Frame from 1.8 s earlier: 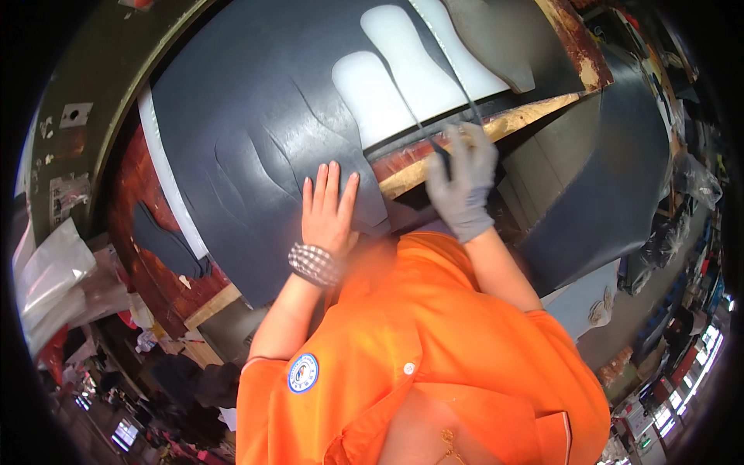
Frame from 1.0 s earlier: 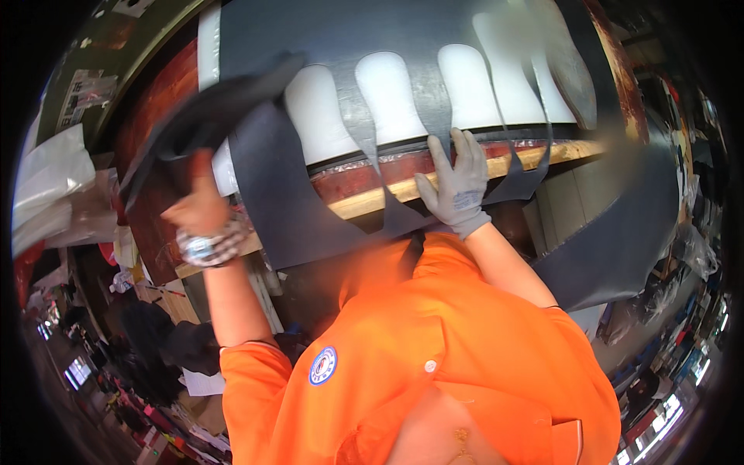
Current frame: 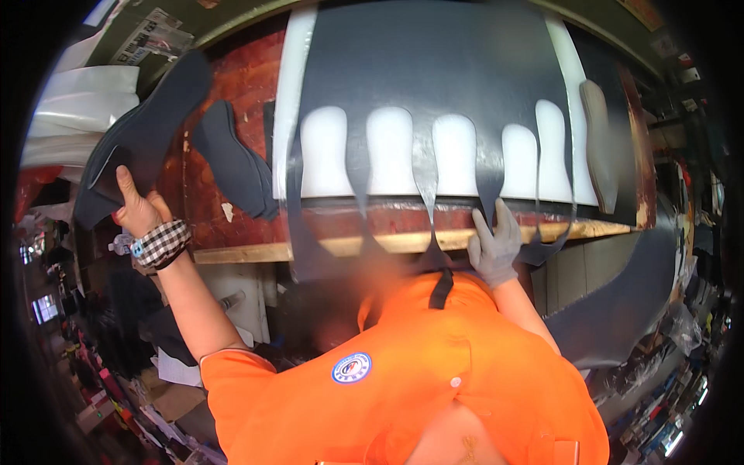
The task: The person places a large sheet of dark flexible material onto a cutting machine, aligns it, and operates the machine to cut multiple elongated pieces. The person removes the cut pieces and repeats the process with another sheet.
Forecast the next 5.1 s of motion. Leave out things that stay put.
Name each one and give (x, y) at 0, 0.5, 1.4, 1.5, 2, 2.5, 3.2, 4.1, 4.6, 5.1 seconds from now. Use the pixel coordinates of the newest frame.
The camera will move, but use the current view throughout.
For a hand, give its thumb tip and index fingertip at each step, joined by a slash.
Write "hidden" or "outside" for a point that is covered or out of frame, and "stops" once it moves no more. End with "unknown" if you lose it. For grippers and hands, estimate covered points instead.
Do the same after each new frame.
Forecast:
insole-shaped cutting die: (600, 145) (599, 139) (530, 96) (455, 86) (363, 78) (357, 31) (357, 31) (351, 66) (411, 57) (413, 35)
large dark flexible sheet: (428, 87) (428, 87) (438, 103) (429, 101) (441, 86) (441, 86) (426, 42) (446, 92) (448, 92) (436, 71)
sliding wooden press table with white cutting board: (413, 145) (413, 145) (413, 145) (413, 145) (413, 145) (412, 146) (411, 126) (408, 146) (412, 152) (408, 147)
bunch of dark insole cutouts: (139, 139) (226, 144) stops
left hand: (126, 169)/(141, 171) (255, 183)/(237, 149) (362, 158)/(343, 126) (353, 155)/(335, 128) (346, 148)/(333, 114) (321, 111)/(308, 101) (315, 62)/(311, 75) (327, 175)/(328, 187) (332, 169)/(329, 173) (321, 83)/(318, 95)
right hand: (476, 232)/(478, 210) (592, 189)/(615, 173) (554, 146)/(546, 102) (485, 124)/(479, 77) (353, 125)/(368, 75) outside/(558, 1) (512, 43)/(528, 35) (358, 108)/(360, 50) (419, 101)/(425, 43) outside

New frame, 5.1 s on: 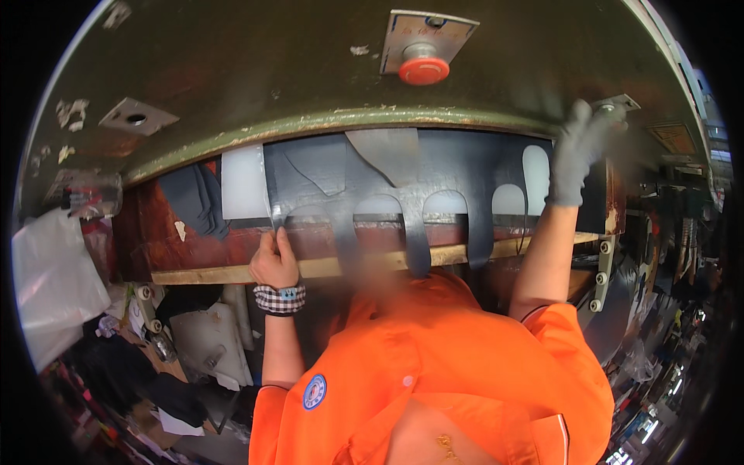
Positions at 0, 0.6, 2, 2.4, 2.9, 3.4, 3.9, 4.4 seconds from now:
insole-shaped cutting die: (386, 151) hidden (432, 194) (459, 148) (459, 148) (459, 148) (426, 186) (484, 215)
large dark flexible sheet: (407, 180) (399, 148) (392, 210) (388, 184) (380, 160) (391, 147) (384, 194) (385, 223)
sliding wooden press table with white cutting board: (372, 209) (362, 184) (370, 215) (365, 208) (368, 197) (364, 171) (363, 199) (369, 222)
left hand: (281, 229)/(279, 238) (261, 180)/(264, 196) (290, 308)/(292, 311) (277, 240)/(276, 250) (257, 168)/(259, 182) (250, 188)/(256, 200) (277, 286)/(275, 287) (290, 336)/(290, 332)
right hand: (566, 101)/(621, 116) (479, 178)/(493, 165) (435, 256)/(460, 203) (462, 173)/(526, 129) (538, 107)/(610, 113) (512, 183)/(508, 197) (416, 248)/(442, 195) (479, 274)/(510, 228)

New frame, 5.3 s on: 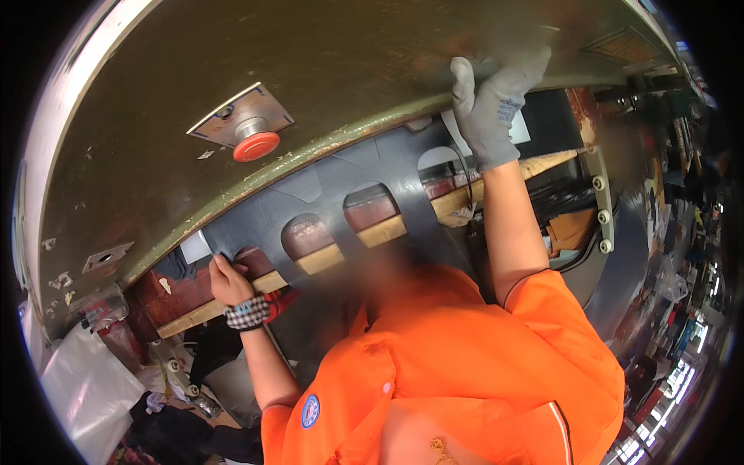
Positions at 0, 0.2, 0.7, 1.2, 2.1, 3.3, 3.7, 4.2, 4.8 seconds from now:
insole-shaped cutting die: (418, 123) (418, 123) (418, 123) (426, 209) (454, 137) (454, 137) (462, 173) (544, 215) (558, 248)
large dark flexible sheet: (331, 186) (330, 177) (356, 204) (354, 238) (346, 217) (371, 189) (375, 240) stops
sliding wooden press table with white cutting board: (349, 209) (344, 203) (348, 204) (354, 221) (359, 212) (392, 122) (361, 212) stops
bunch of dark insole cutouts: hidden hidden hidden hidden hidden hidden hidden (496, 262) (474, 252)
left hand: (219, 258)/(232, 262) (214, 255)/(229, 263) (234, 307)/(245, 303) (283, 354)/(280, 347) (255, 317)/(254, 316) (229, 279)/(225, 279) (240, 313)/(231, 309) (474, 297)/(477, 280) (490, 261)/(471, 243)
right hand: (445, 65)/(534, 46) (493, 106)/(537, 93) (519, 207)/(511, 211) (446, 280)/(457, 225) (489, 131)/(534, 103) (507, 219)/(504, 222) (461, 239)/(489, 195) (530, 265)/(550, 227) (539, 296)/(556, 281)

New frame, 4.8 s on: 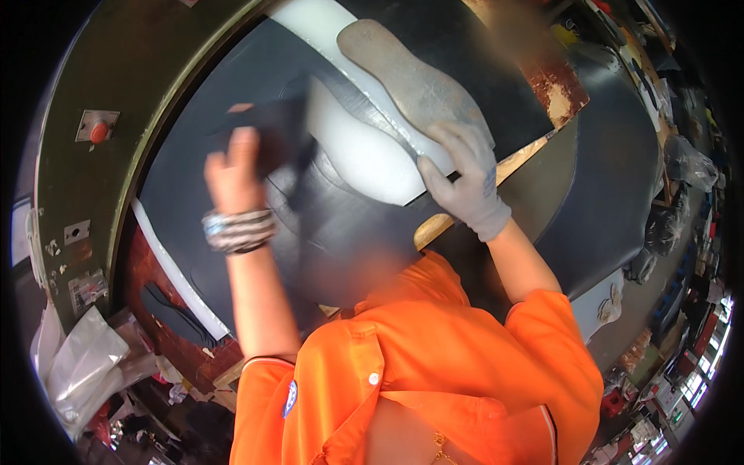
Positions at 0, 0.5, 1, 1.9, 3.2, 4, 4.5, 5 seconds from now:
insole-shaped cutting die: (413, 87) (413, 87) (413, 87) (413, 87) (413, 87) (398, 74) (416, 55) (244, 157)
large dark flexible sheet: (273, 186) (273, 186) (273, 186) (273, 186) (273, 186) (273, 186) (246, 170) (263, 181)
bunch of dark insole cutouts: (273, 134) (338, 210) (282, 243) (129, 298) (173, 332) hidden hidden hidden
bunch of dark insole cutouts: hidden hidden hidden (266, 282) (275, 333) (188, 311) stops
left hand: (274, 131)/(271, 128) (358, 225)/(337, 188) (351, 299)/(323, 250) (137, 326)/(149, 319) (248, 348)/(241, 338) (187, 337)/(168, 321) (215, 263)/(193, 257) (215, 278)/(195, 271)
right hand: (421, 162)/(428, 129) (390, 186)/(387, 158) (358, 242)/(352, 213) (310, 299)/(316, 292) (285, 351)/(293, 350) (418, 118)/(426, 99) (440, 91)/(438, 47) (295, 194)/(259, 144)

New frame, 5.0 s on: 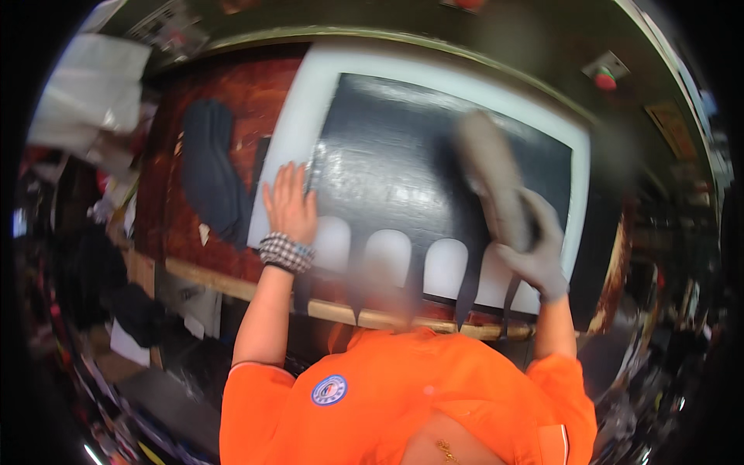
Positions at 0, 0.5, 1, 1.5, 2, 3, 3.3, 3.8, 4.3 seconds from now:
insole-shaped cutting die: (496, 180) (401, 188) (406, 199) (405, 193) (390, 230) (356, 312) (390, 270) (460, 254) hidden
large dark flexible sheet: (430, 180) (444, 164) (444, 164) (414, 219) (404, 234) (421, 282) (408, 288) (410, 255) (423, 239)
sliding wooden press table with white cutting board: (395, 192) (395, 192) (395, 192) (396, 233) (391, 236) (381, 264) (379, 266) (379, 257) (386, 243)
left hand: (311, 193)/(302, 165) (303, 198)/(312, 164) (301, 186)/(313, 164) (282, 248)/(278, 247) (282, 250)/(285, 257) (280, 349)/(279, 349) (282, 345)/(280, 346) (280, 282)/(280, 285) (278, 259)/(281, 263)
right hand: (505, 247)/(523, 196) (451, 231)/(476, 168) (456, 245)/(500, 206) (598, 250)/(651, 280) (510, 313)/(541, 306) (390, 377)/(389, 324) (418, 325)/(430, 288) (587, 267)/(634, 300) (507, 318)/(530, 313)

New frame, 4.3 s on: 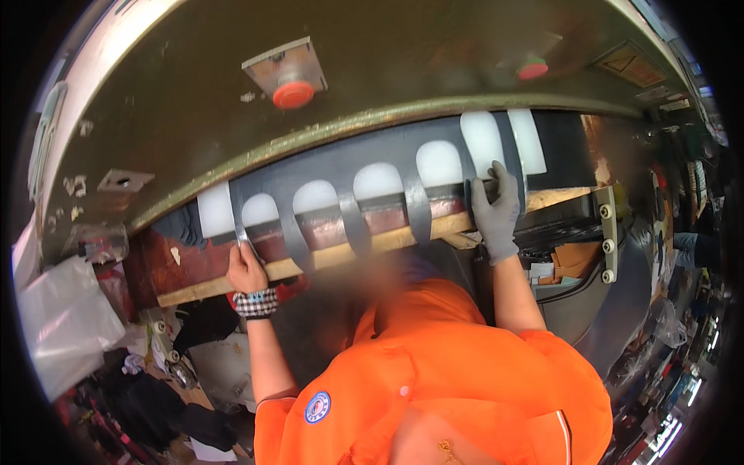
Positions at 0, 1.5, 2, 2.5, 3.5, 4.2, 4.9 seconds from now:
insole-shaped cutting die: hidden (556, 241) (584, 264) stops
large dark flexible sheet: (360, 160) (416, 302) (416, 302) (416, 302) (476, 335) outside (409, 449)
sliding wooden press table with white cutting board: (360, 209) (524, 367) stops
bunch of dark insole cutouts: hidden (396, 284) (404, 324) (168, 353) hidden hidden hidden
left hand: (243, 241)/(251, 248) (404, 305)/(423, 275) (426, 351)/(425, 320) (175, 366)/(156, 366) (343, 372)/(343, 362) outside (495, 391)/(494, 384)
right hand: (476, 173)/(497, 156) (548, 271)/(570, 237) (535, 287)/(555, 270) (490, 284)/(502, 269) (522, 404)/(519, 401) outside (376, 456)/(373, 455)

